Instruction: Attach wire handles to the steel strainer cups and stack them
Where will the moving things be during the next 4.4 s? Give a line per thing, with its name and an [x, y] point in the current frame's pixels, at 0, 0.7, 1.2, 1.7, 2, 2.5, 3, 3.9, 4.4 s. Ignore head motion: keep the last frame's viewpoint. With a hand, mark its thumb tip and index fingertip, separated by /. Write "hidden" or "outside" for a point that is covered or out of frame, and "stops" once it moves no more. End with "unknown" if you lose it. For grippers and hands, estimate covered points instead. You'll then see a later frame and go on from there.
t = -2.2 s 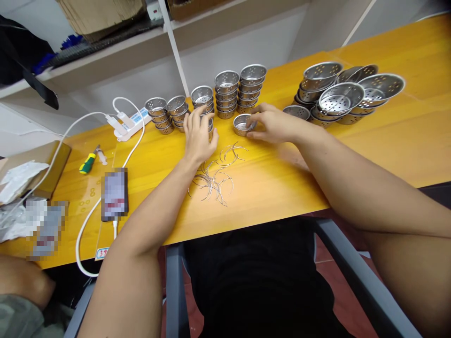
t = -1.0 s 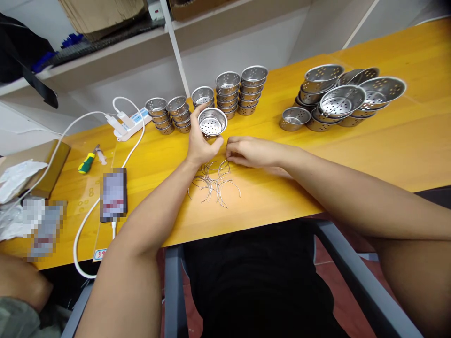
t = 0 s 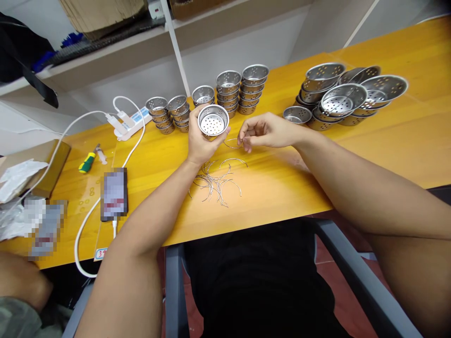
perforated steel strainer cup: [213, 122] [214, 122] [221, 129] [221, 126] [220, 129] [224, 129] [224, 126] [228, 133] [227, 132]
curved wire handle: [233, 140] [245, 118] [246, 116] [249, 111] [251, 112] [251, 108] [248, 117] [238, 126] [234, 132]
left hand: [228, 129]/[205, 101] [231, 131]/[210, 102] [236, 139]/[221, 110] [234, 136]/[219, 107] [235, 139]/[220, 113] [235, 140]/[222, 111] [234, 139]/[221, 110] [241, 148]/[230, 123] [239, 145]/[231, 123]
right hand: [238, 149]/[242, 142] [241, 119]/[240, 120] [240, 115]/[238, 116] [244, 110]/[237, 104] [241, 109]/[243, 110] [242, 111]/[250, 109] [236, 121]/[238, 117] [227, 126]/[233, 126] [234, 141]/[237, 130]

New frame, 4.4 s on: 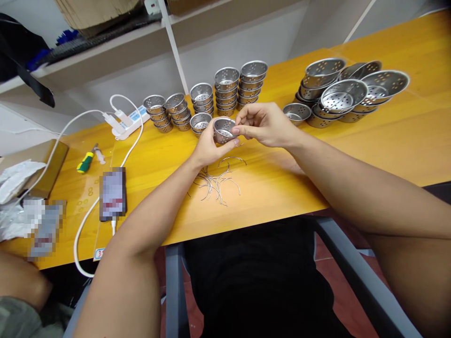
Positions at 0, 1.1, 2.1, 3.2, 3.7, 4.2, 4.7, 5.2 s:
perforated steel strainer cup: [225, 131] [228, 125] [269, 123] [283, 122] stops
perforated steel strainer cup: [200, 123] [200, 123] [202, 123] [204, 123] [212, 127] [210, 126] [205, 121] [206, 120]
curved wire handle: [233, 145] [233, 145] [233, 145] [240, 150] [236, 152] [237, 152] [235, 152] [231, 130]
left hand: [238, 143]/[230, 122] [236, 142]/[223, 108] [212, 126]/[196, 107] [211, 131]/[197, 113] [232, 135]/[211, 111] [231, 133]/[208, 112] [225, 126]/[203, 101] [222, 126]/[205, 99]
right hand: [231, 139]/[235, 128] [225, 150]/[217, 139] [263, 134]/[264, 121] [254, 157]/[252, 157] [250, 153]/[249, 157] [251, 158]/[249, 158] [248, 159]/[246, 158] [237, 137]/[234, 135]

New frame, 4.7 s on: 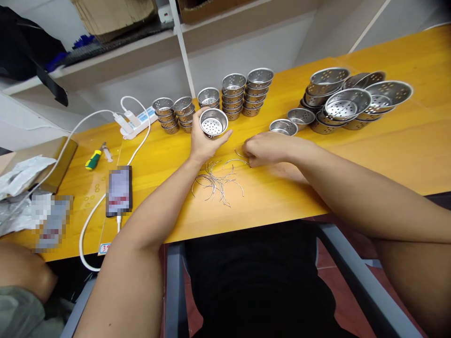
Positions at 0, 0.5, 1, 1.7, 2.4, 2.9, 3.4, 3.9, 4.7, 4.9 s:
perforated steel strainer cup: [214, 123] [215, 122] [219, 127] [221, 127] [228, 130] [231, 133] stops
curved wire handle: [241, 154] [239, 132] [244, 112] [250, 110] [248, 114] [241, 123] [239, 132] [235, 135] stops
left hand: [231, 129]/[210, 104] [228, 129]/[212, 102] [235, 134]/[216, 106] [235, 138]/[220, 108] [235, 149]/[227, 115] [248, 148]/[233, 114] [239, 144]/[230, 124] stops
right hand: [252, 161]/[250, 161] [242, 140]/[239, 138] [242, 118]/[243, 119] [247, 115]/[250, 113] [241, 118]/[249, 113] [232, 125]/[243, 126] [233, 134]/[237, 133] [235, 144]/[239, 136] stops

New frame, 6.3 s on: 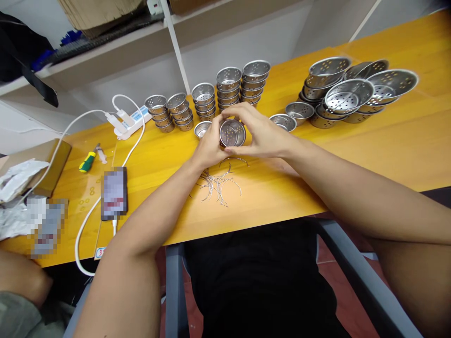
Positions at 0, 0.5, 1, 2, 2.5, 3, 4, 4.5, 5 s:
perforated steel strainer cup: [233, 133] [283, 108] [294, 115] [297, 119] stops
perforated steel strainer cup: [202, 130] [207, 130] [213, 130] [215, 124] [213, 122] [216, 122] [214, 124] stops
curved wire handle: hidden [236, 159] [236, 159] [234, 154] [237, 126] [241, 116] [248, 116] [242, 100] [226, 116]
left hand: [241, 150]/[228, 109] [221, 130]/[204, 108] [218, 139]/[205, 117] [223, 133]/[210, 109] [224, 132]/[211, 109] [224, 135]/[211, 109] [224, 131]/[212, 99] [225, 129]/[212, 99] [228, 131]/[211, 102]
right hand: [223, 156]/[213, 118] [274, 113]/[275, 100] [281, 129]/[278, 113] [242, 157]/[240, 156] [226, 126]/[229, 123] [231, 110]/[237, 113] [230, 118]/[243, 115] [227, 96]/[241, 99] [213, 120]/[224, 117]

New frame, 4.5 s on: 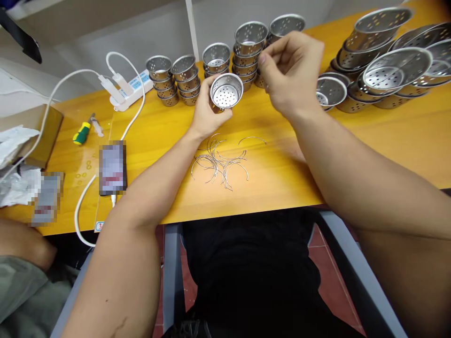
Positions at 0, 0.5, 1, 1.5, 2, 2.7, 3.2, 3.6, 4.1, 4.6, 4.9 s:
perforated steel strainer cup: [226, 92] [224, 95] [227, 94] [227, 92] [227, 95] [225, 94] [226, 94] [227, 94] [226, 95] [230, 97] [233, 100]
curved wire handle: [262, 64] [240, 85] [246, 88] [248, 85] [245, 88] [240, 91] [249, 83] [247, 84] [244, 91] [245, 95] [245, 96]
left hand: [236, 103]/[224, 62] [239, 105]/[222, 67] [236, 107]/[224, 69] [238, 108]/[225, 66] [238, 110]/[230, 70] [238, 111]/[229, 69] [236, 113]/[225, 71] [237, 109]/[227, 68] [239, 110]/[231, 71] [244, 118]/[236, 73] [245, 123]/[238, 76]
right hand: [247, 53]/[263, 60] [226, 85]/[238, 85] [230, 83]/[241, 82] [231, 83]/[244, 80] [227, 89]/[241, 87] [229, 86]/[238, 89] [236, 75]/[246, 79] [233, 78]/[243, 83] [227, 90]/[243, 92] [228, 91]/[245, 91] [233, 91]/[243, 94]

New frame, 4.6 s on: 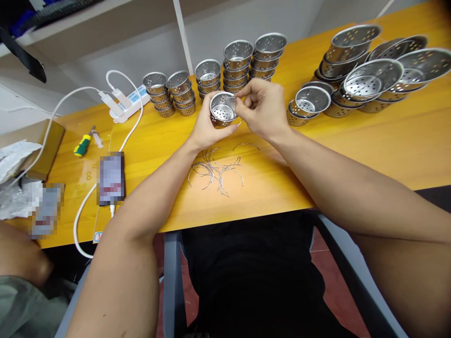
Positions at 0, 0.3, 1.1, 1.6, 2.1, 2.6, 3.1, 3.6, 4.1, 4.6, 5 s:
perforated steel strainer cup: [223, 108] [227, 110] [224, 111] [224, 110] [220, 107] [221, 108] [240, 109] [262, 99] [286, 88] stops
stack of steel strainer cups: [266, 57] [266, 57] [266, 57] [266, 57] [266, 57] [266, 57] [266, 57] [266, 57] [266, 57] [266, 57] [263, 69]
curved wire handle: [237, 106] [238, 107] [229, 113] [228, 113] [225, 108] [222, 112] hidden hidden hidden hidden hidden
left hand: [237, 127]/[228, 87] [239, 132]/[230, 89] [235, 126]/[233, 92] [235, 124]/[232, 96] [232, 115]/[221, 81] [231, 124]/[222, 87] [236, 131]/[228, 92] [232, 122]/[228, 94] [230, 121]/[230, 102] stops
right hand: [220, 104]/[236, 103] [226, 103]/[235, 106] [220, 119]/[237, 109] [226, 121]/[236, 113] [224, 112]/[226, 112] [216, 128]/[211, 111] [232, 130]/[226, 94] [235, 122]/[230, 111] [236, 118]/[243, 102] [248, 75]/[265, 46] [246, 72]/[260, 70]

